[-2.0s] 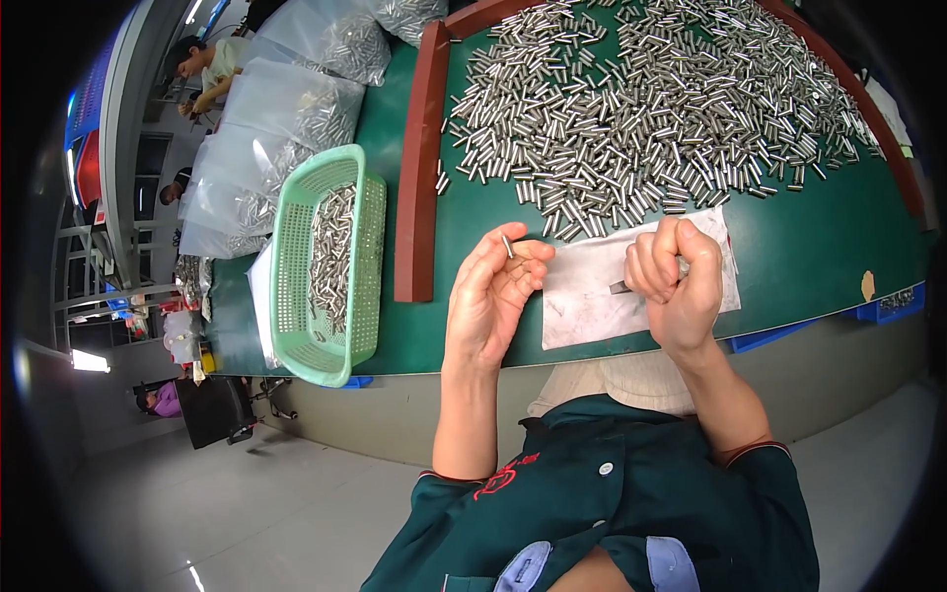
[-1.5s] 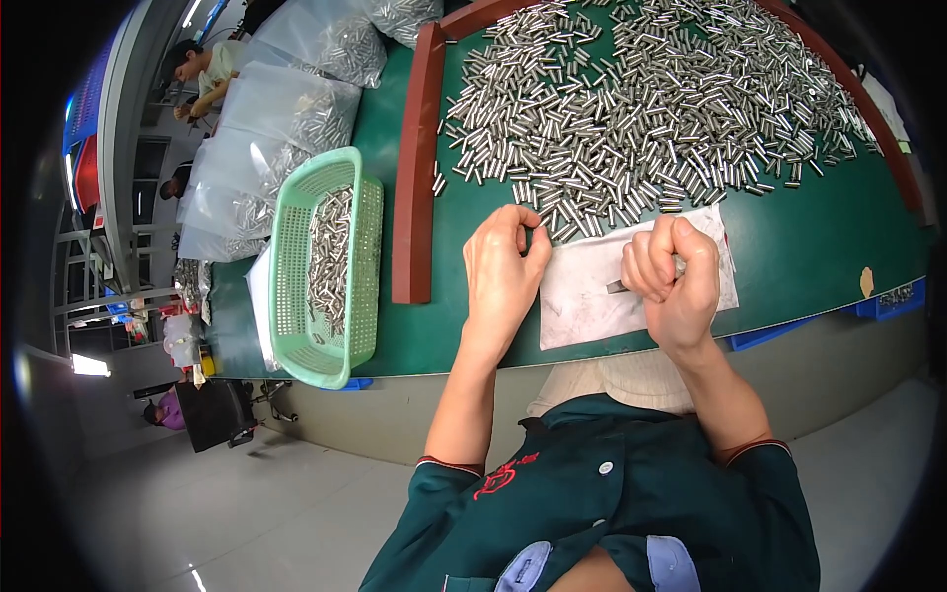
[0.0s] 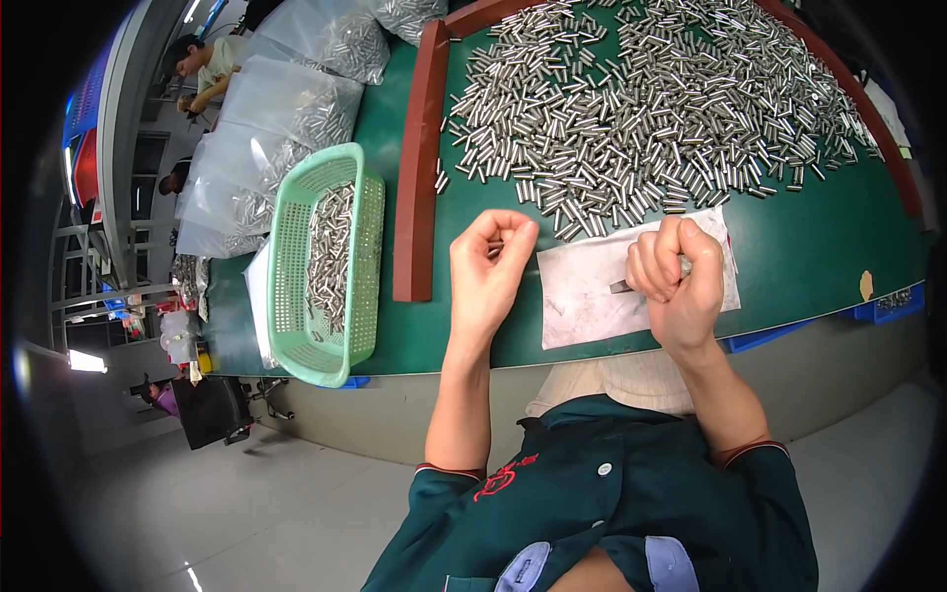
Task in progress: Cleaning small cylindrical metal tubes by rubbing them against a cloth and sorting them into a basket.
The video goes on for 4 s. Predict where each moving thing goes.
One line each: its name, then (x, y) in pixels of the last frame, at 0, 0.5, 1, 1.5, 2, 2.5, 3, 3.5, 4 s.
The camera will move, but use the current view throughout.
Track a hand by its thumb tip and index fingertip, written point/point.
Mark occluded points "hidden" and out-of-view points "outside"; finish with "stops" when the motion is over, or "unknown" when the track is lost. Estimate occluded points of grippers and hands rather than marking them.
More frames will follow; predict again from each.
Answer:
small metal tube: hidden hidden (546, 251) (545, 252) (598, 286) (599, 288) (600, 289) (560, 275) (512, 260)
left hand: (526, 228)/(524, 236) (548, 224)/(540, 229) (542, 258)/(547, 247) (540, 256)/(549, 250) (593, 294)/(580, 288) (592, 298)/(579, 293) (593, 298)/(583, 293) (594, 294)/(582, 291) (499, 254)/(514, 255)

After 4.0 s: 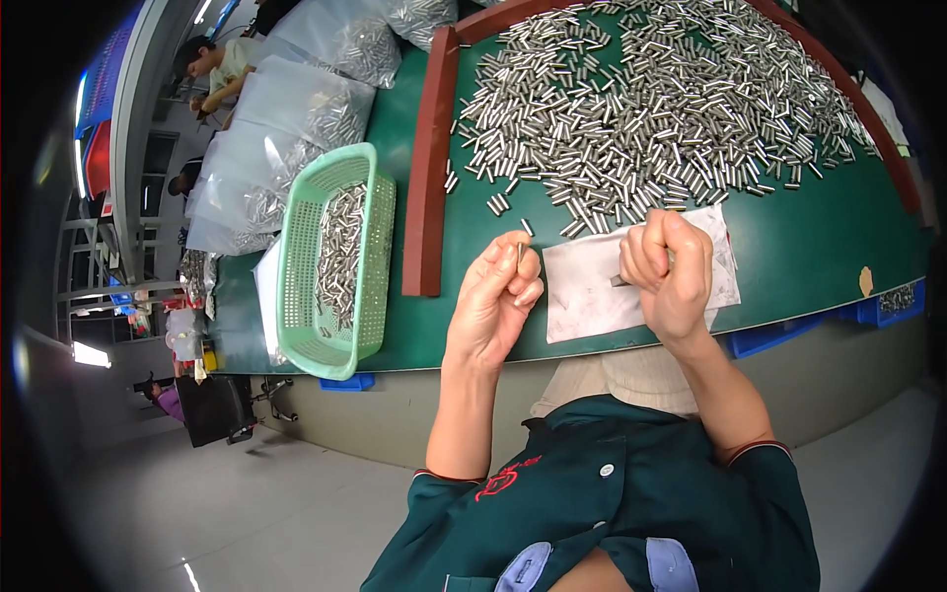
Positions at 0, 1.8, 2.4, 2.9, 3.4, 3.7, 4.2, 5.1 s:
bunch of small metal tubes: (499, 204) (499, 204) (502, 203) (511, 198) (532, 199) (534, 238) (531, 239) (579, 266)
left hand: (508, 247)/(522, 249) (500, 236)/(495, 224) (486, 211)/(493, 194) (499, 213)/(496, 204) (525, 211)/(519, 208) (533, 246)/(534, 234) (531, 246)/(533, 234) unknown

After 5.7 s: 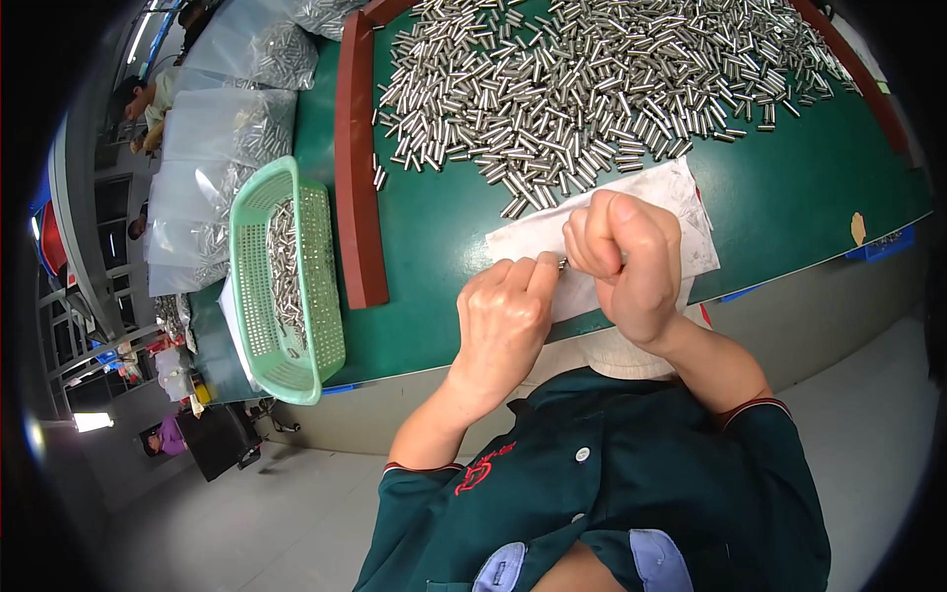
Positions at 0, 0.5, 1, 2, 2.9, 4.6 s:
bunch of small metal tubes: (561, 263) (558, 264) (558, 262) (560, 263) (558, 260) (533, 257)
left hand: (534, 286)/(541, 275) (541, 277)/(543, 265) (547, 272)/(544, 265) (532, 285)/(542, 269) (544, 268)/(540, 266) (507, 250)/(552, 260)
right hand: (616, 199)/(613, 266) (632, 193)/(628, 257) (649, 177)/(639, 241) unknown

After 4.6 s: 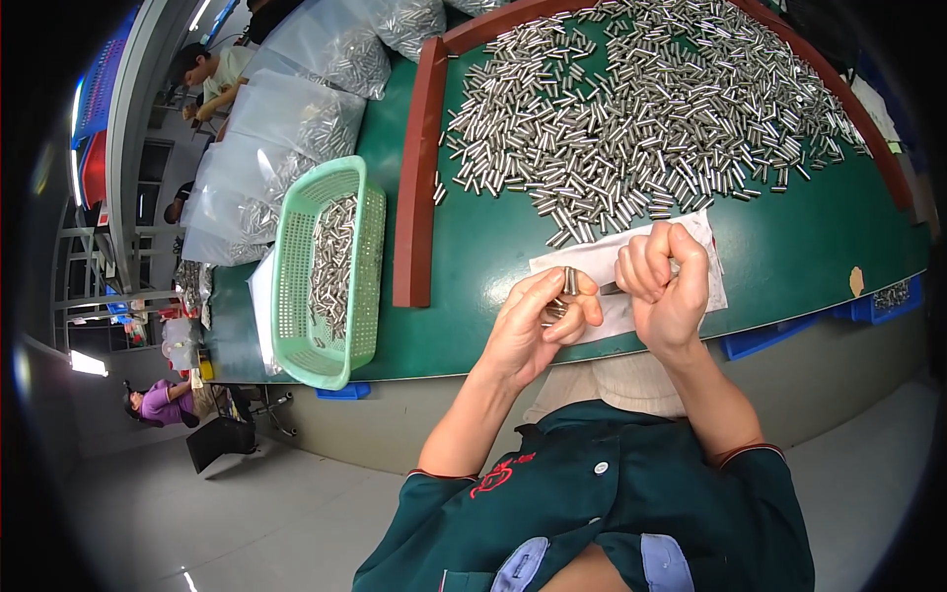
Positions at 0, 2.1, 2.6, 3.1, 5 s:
left hand: (549, 272)/(585, 287) (550, 245)/(543, 247) (531, 255)/(537, 248) (586, 305)/(581, 293) (585, 306)/(582, 297)

